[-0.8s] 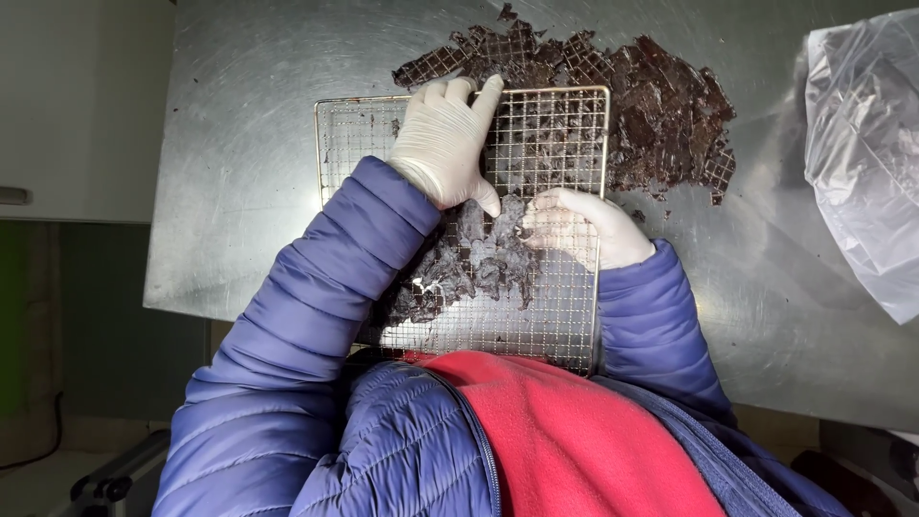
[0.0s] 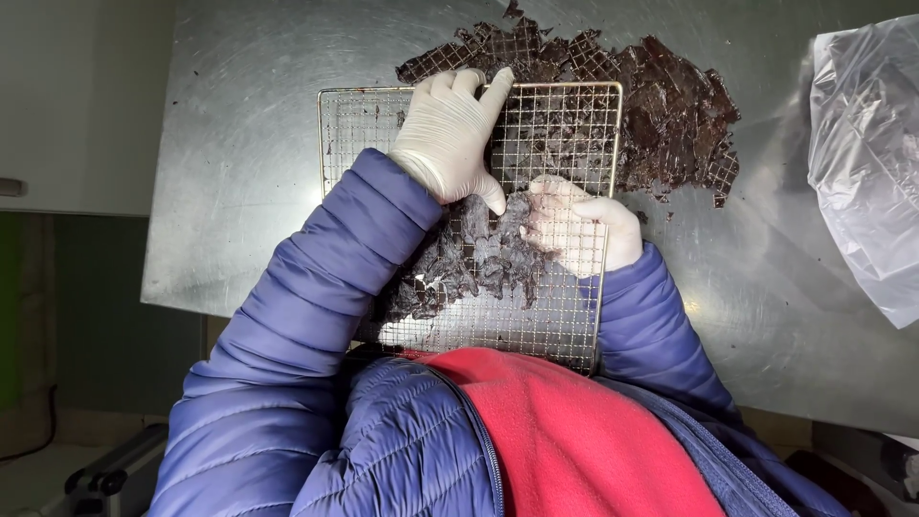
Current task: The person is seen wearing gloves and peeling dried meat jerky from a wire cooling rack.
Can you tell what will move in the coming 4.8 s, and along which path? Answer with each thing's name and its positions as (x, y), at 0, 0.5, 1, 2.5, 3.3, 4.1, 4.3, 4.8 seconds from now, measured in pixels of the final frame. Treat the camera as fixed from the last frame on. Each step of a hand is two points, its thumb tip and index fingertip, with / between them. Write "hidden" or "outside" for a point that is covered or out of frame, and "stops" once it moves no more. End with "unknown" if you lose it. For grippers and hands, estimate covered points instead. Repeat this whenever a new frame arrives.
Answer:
left hand: (497, 218)/(502, 65) (498, 215)/(502, 64) (494, 217)/(498, 66) (494, 219)/(497, 67) (495, 221)/(503, 70) (500, 220)/(520, 95) (500, 228)/(515, 176) (488, 229)/(488, 195)
right hand: (577, 205)/(538, 187) (578, 194)/(539, 193) (582, 193)/(541, 201) (581, 190)/(536, 205) (578, 204)/(538, 209) (578, 217)/(538, 202) stops

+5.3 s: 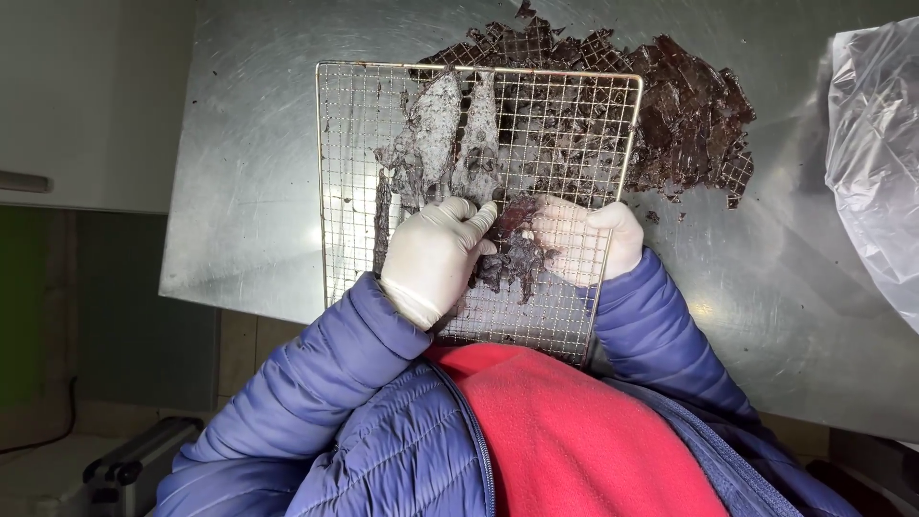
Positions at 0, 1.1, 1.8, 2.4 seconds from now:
small dark jerky piece: (514, 217) (504, 215) (505, 208) (499, 18)
left hand: (489, 239)/(496, 212) (483, 240)/(485, 218) (505, 246)/(479, 221) (491, 20)/(475, 34)
right hand: (596, 216)/(542, 202) (571, 217)/(529, 215) (569, 208)/(527, 212) (559, 212)/(518, 213)

